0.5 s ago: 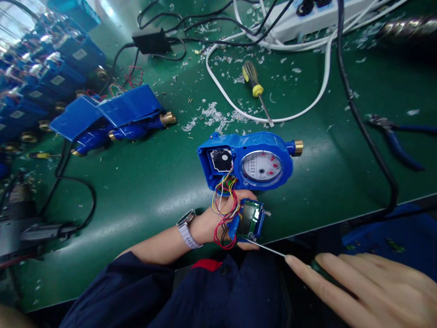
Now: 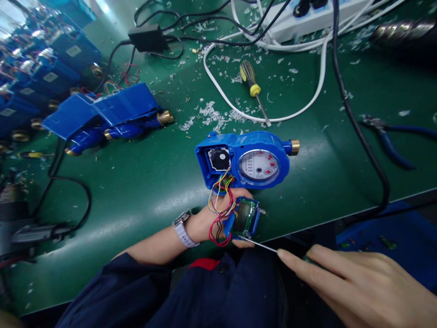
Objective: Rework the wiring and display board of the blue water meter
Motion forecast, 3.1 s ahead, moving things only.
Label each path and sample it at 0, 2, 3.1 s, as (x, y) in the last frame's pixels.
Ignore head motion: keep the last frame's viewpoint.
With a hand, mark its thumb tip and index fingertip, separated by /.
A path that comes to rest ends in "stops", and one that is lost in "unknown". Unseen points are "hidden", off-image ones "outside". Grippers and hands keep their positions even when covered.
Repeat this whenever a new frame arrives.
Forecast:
LCD display board in blue holder: (244, 219) (250, 227) (249, 232)
thin screwdriver with dark green handle: (294, 257) (299, 250) (290, 262)
left hand: (249, 242)/(250, 203) (246, 257)/(265, 206) (251, 262)/(261, 217)
right hand: (327, 272)/(281, 257) (318, 251)/(292, 242) (304, 268)/(284, 258)

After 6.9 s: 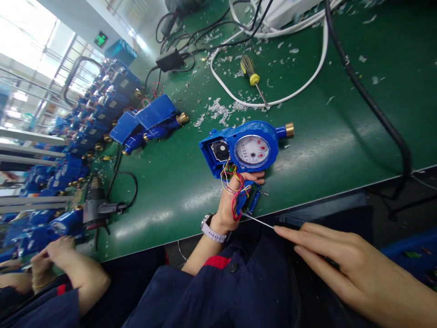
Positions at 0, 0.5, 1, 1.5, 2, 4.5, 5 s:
thin screwdriver with dark green handle: (283, 232) (277, 232) (273, 230) (273, 230) (266, 229) (263, 226) (262, 224)
left hand: (233, 195)/(256, 180) (230, 192)/(255, 181) (228, 191)/(252, 181) (230, 191)/(254, 182) (227, 188)/(250, 180) unknown
right hand: (300, 243)/(271, 226) (289, 241)/(263, 228) (302, 243)/(265, 227) (300, 243)/(263, 227) (281, 240)/(257, 225) (271, 236)/(249, 219) (271, 236)/(249, 219)

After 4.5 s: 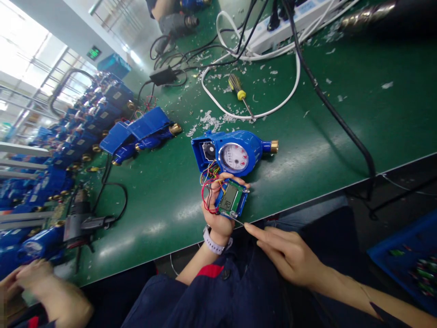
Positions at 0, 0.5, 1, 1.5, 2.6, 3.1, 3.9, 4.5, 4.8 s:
thin screwdriver with dark green handle: (254, 231) (254, 230) (253, 233) (307, 217) (296, 218) (286, 225) (264, 240) (257, 234) (253, 234)
right hand: (262, 241)/(241, 226) (262, 242)/(241, 225) (254, 240)/(235, 224) (310, 227)/(293, 206) (294, 224)/(284, 206) (289, 234)/(279, 221) (281, 254)/(257, 240) (272, 244)/(248, 232) (267, 242)/(244, 233)

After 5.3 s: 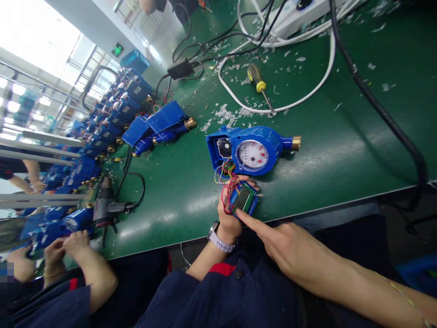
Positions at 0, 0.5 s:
right hand: (267, 234)/(238, 212) (255, 236)/(234, 211)

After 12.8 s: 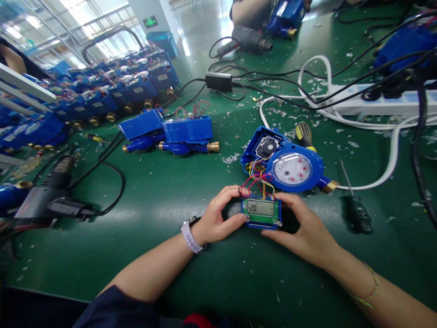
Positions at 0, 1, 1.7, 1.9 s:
LCD display board in blue holder: (262, 212) (264, 222) stops
left hand: (247, 218)/(249, 196) (241, 210)/(244, 207) (241, 206)/(242, 204) (241, 206)/(242, 204)
right hand: (263, 225)/(270, 198) (269, 238)/(270, 209) (266, 237)/(270, 207) (265, 237)/(271, 207)

